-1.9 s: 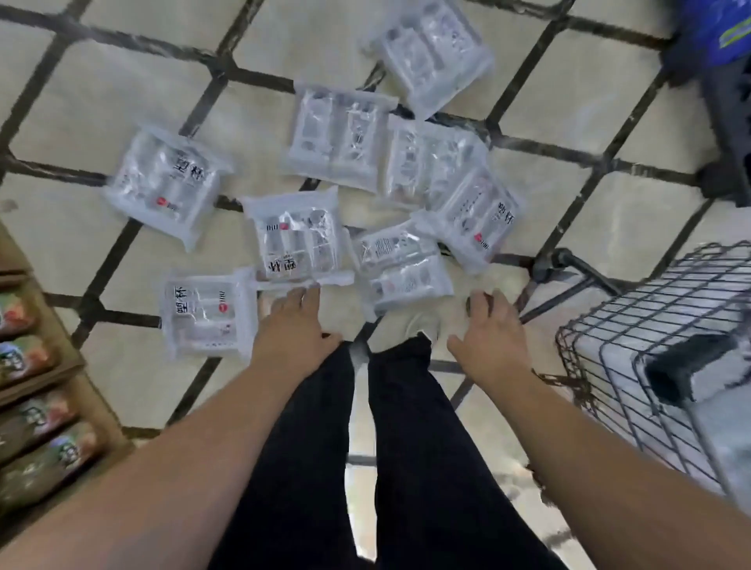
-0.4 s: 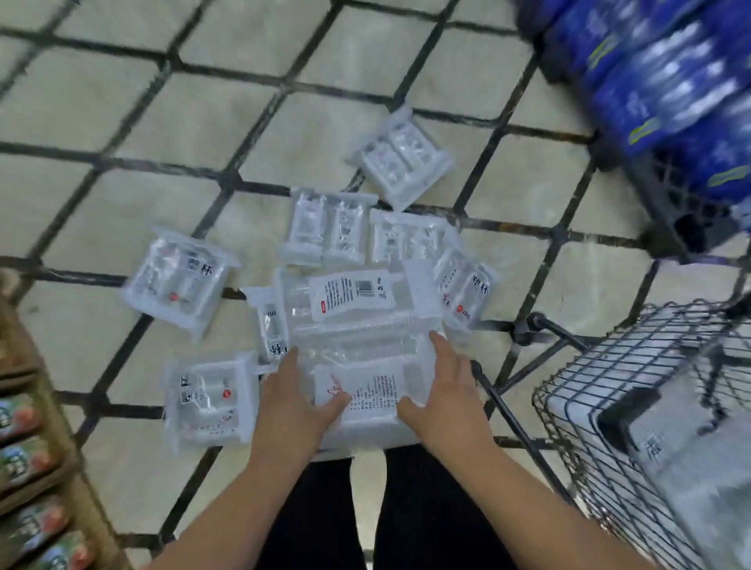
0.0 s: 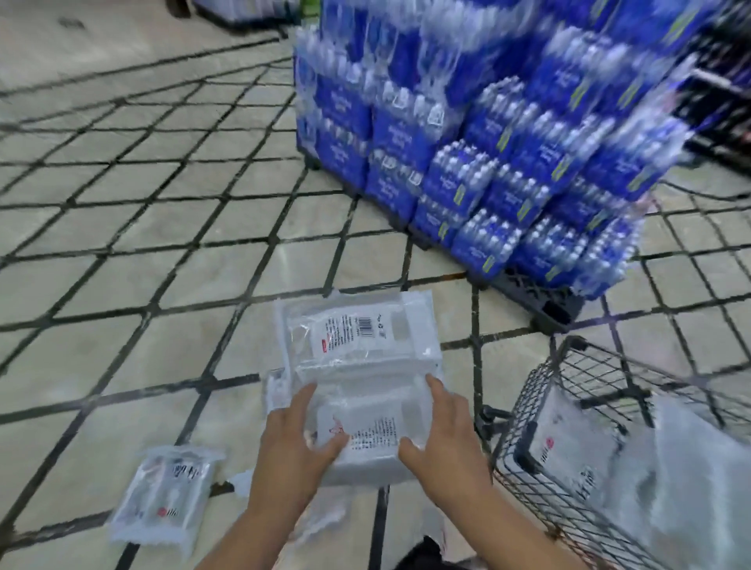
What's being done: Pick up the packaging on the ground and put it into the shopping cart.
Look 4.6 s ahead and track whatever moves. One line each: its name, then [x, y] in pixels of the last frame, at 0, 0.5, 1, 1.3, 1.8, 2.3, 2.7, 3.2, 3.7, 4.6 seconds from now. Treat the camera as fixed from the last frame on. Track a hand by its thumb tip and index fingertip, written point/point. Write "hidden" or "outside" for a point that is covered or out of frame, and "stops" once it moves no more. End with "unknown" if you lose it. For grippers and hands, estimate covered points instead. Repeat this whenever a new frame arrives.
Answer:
clear pack of plastic cups: [361, 382] [493, 410] [624, 415] [626, 426] [616, 424] [612, 429] [606, 430] hidden hidden hidden
left hand: [348, 438]/[318, 383] [482, 450]/[465, 391] [618, 435]/[607, 392] [619, 442]/[609, 400] [608, 443]/[598, 396] [597, 444]/[597, 395] [529, 409]/[519, 363] outside/[224, 541] outside outside
right hand: [400, 439]/[430, 373] [533, 471]/[564, 417] [664, 465]/[694, 434] [671, 470]/[698, 445] [658, 469]/[681, 448] [641, 484]/[654, 455] [587, 419]/[600, 377] [407, 482]/[407, 417] outside/[201, 538] outside

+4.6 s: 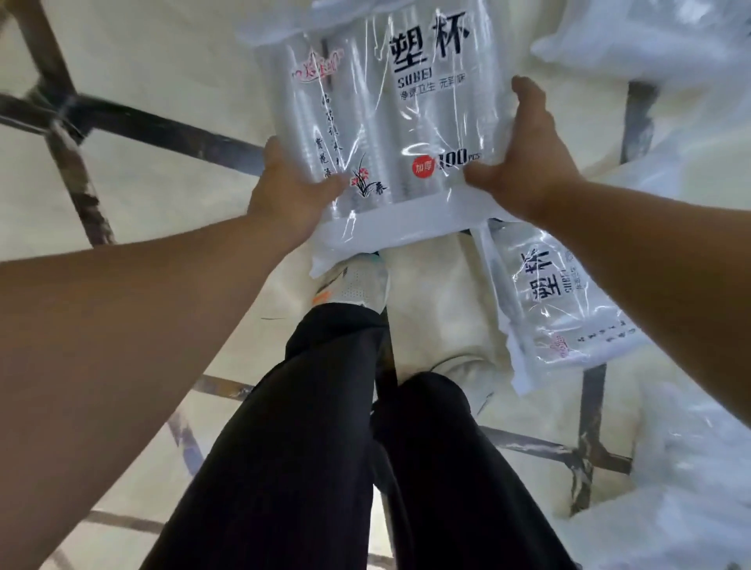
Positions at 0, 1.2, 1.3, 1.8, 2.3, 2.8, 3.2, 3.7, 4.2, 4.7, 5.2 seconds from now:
clear pack of plastic cups: [381, 118] hidden hidden hidden hidden outside outside outside outside hidden hidden
clear pack of plastic cups: [569, 282] [569, 282] [569, 282] [569, 282] [569, 282] [569, 282] [569, 282] [569, 282] [569, 282] [569, 282] [655, 284]

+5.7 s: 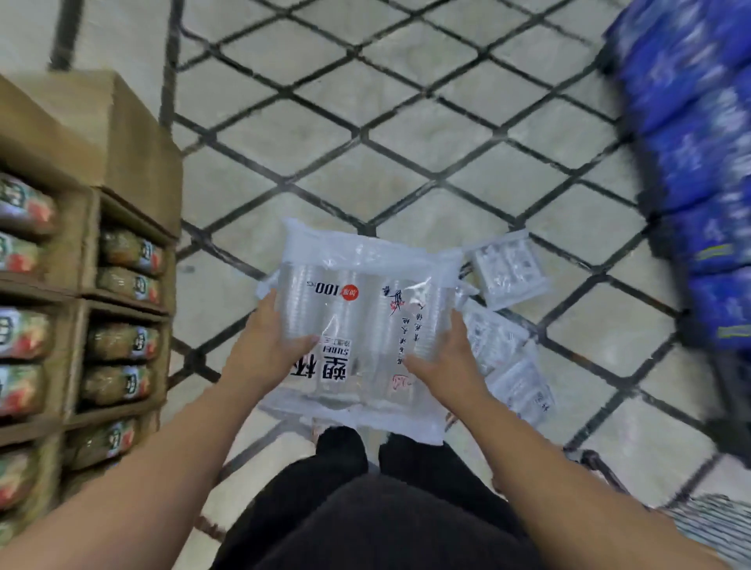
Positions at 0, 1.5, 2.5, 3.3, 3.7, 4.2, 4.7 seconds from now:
clear pack of plastic cups: [360, 331] outside outside hidden hidden hidden hidden
left hand: [319, 338]/[289, 294] outside [723, 563]/[743, 475] [293, 334]/[240, 285] [226, 333]/[170, 329] [276, 328]/[247, 333] [302, 327]/[282, 327]
right hand: [404, 359]/[443, 310] outside outside [475, 349]/[518, 293] [381, 317]/[405, 259] [333, 299]/[336, 269] [329, 314]/[330, 291]

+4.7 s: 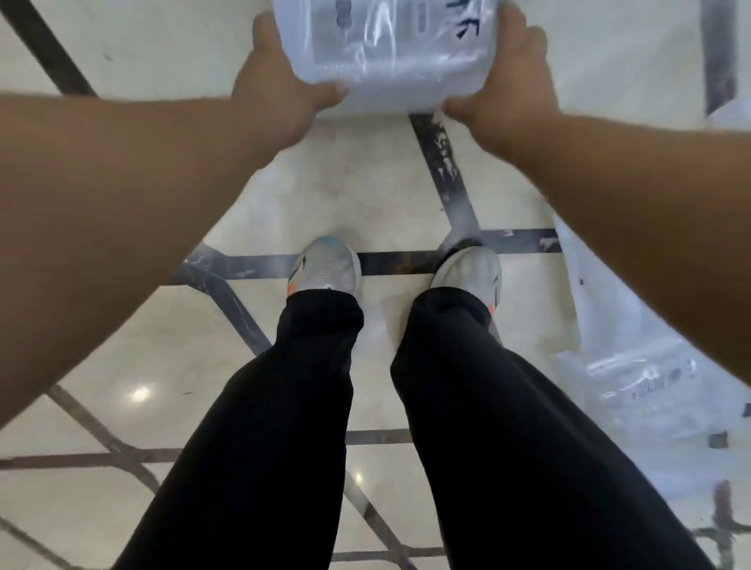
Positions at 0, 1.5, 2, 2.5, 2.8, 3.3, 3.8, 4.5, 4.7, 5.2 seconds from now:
clear pack of plastic cups: [385, 41] hidden outside outside outside stops
clear pack of plastic cups: [681, 470] [681, 470] [681, 470] [681, 470] [681, 470] [681, 470] [681, 470] [646, 489] outside hidden

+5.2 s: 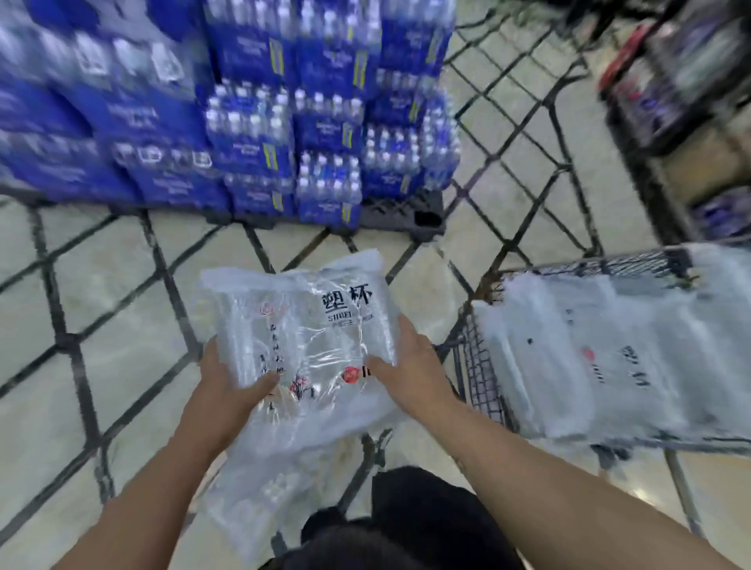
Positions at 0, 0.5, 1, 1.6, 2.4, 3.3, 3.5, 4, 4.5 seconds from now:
clear pack of plastic cups: [311, 353] [508, 297] [634, 337] [616, 347] hidden hidden hidden hidden hidden
clear pack of plastic cups: [315, 428] [315, 428] [315, 428] [315, 428] [315, 428] [315, 428] [313, 427] [308, 432] [184, 401]
left hand: [288, 369]/[238, 333] [497, 305]/[454, 255] [680, 336]/[606, 285] [582, 332]/[532, 277] [131, 548]/[31, 544] [295, 461]/[265, 459] [315, 460]/[290, 459] [306, 455]/[274, 459] [168, 452]/[81, 444]
right hand: [365, 355]/[398, 314] [599, 322]/[628, 293] [721, 369]/[746, 354] [675, 332]/[702, 305] [313, 430]/[326, 363] [336, 416]/[333, 388] [332, 422]/[334, 393] [325, 425]/[332, 390] [234, 395]/[262, 329]

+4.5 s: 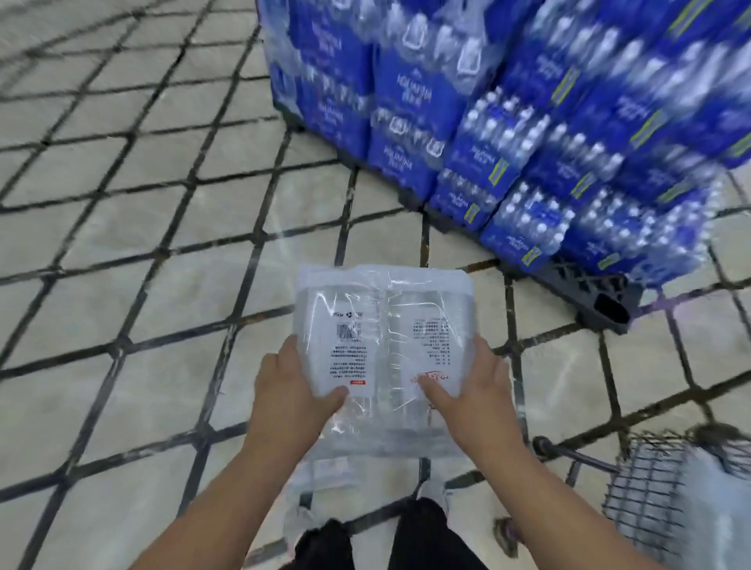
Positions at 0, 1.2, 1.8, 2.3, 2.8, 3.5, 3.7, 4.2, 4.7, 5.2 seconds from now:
clear pack of plastic cups: [385, 355] outside outside outside stops
clear pack of plastic cups: [323, 474] [323, 474] [323, 474] [323, 474] [323, 474] [323, 474] [323, 474] [307, 436] [287, 376] outside
left hand: [347, 389]/[292, 335] outside outside outside/[711, 352] [196, 414]/[98, 324] [245, 445]/[204, 424] [275, 451]/[247, 439] [293, 456]/[261, 452] [237, 401]/[197, 376] [676, 381]/[607, 304]
right hand: [421, 378]/[472, 334] outside outside outside [353, 406]/[379, 318] [333, 423]/[343, 383] [331, 437]/[338, 408] [327, 448]/[346, 409] [324, 398]/[351, 340] outside

